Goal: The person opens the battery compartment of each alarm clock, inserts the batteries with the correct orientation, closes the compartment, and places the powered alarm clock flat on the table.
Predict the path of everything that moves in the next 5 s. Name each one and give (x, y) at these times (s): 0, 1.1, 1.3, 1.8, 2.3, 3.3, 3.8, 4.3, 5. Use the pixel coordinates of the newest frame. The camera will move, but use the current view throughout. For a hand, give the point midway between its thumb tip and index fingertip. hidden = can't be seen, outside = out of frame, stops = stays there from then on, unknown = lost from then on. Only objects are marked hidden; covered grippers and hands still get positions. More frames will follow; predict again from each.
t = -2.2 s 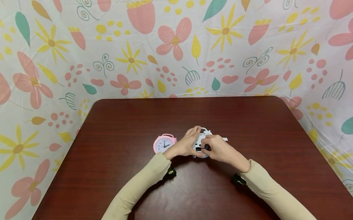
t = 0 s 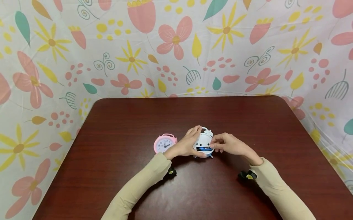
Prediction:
right hand: (217, 148) (217, 147) (217, 147) (217, 147) (217, 147) (216, 147) (218, 142) (228, 137) (227, 138)

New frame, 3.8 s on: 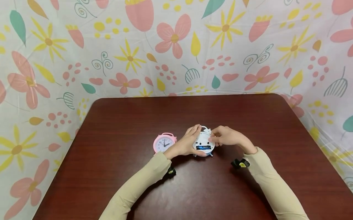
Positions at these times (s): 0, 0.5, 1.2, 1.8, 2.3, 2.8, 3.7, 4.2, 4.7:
white battery cover: hidden (219, 138) (218, 135) (218, 130) (209, 140) (203, 148) stops
right hand: (217, 141) (228, 135) (226, 137) (224, 130) (216, 140) (212, 150) stops

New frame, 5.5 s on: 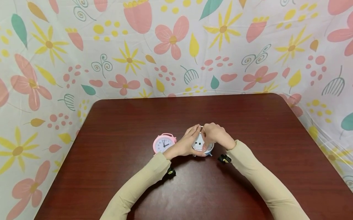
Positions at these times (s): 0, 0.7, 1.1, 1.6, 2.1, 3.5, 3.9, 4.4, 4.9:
blue alarm clock: (202, 142) (203, 142) (203, 142) (203, 143) (204, 143) (207, 137) (206, 135) (207, 133) (208, 132)
white battery cover: (201, 147) (202, 147) (202, 147) (202, 148) (204, 148) (208, 144) (208, 141) (208, 139) (209, 137)
left hand: (208, 140) (209, 140) (209, 140) (208, 140) (206, 140) (209, 134) (209, 131) (209, 130) (210, 128)
right hand: (211, 146) (212, 144) (210, 142) (211, 142) (210, 139) (215, 134) (221, 131) (214, 135) (215, 132)

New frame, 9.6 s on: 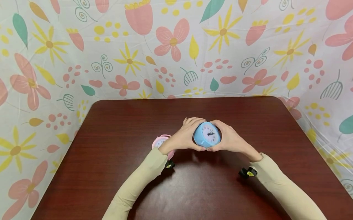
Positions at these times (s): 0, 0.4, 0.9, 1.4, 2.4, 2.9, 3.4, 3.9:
blue alarm clock: (207, 135) (207, 136) (206, 138) (205, 142) (204, 146) (203, 146) (203, 147) hidden
left hand: (212, 135) (212, 136) (209, 139) (209, 143) (206, 148) stops
right hand: (213, 137) (213, 138) (212, 139) (211, 142) (210, 147) stops

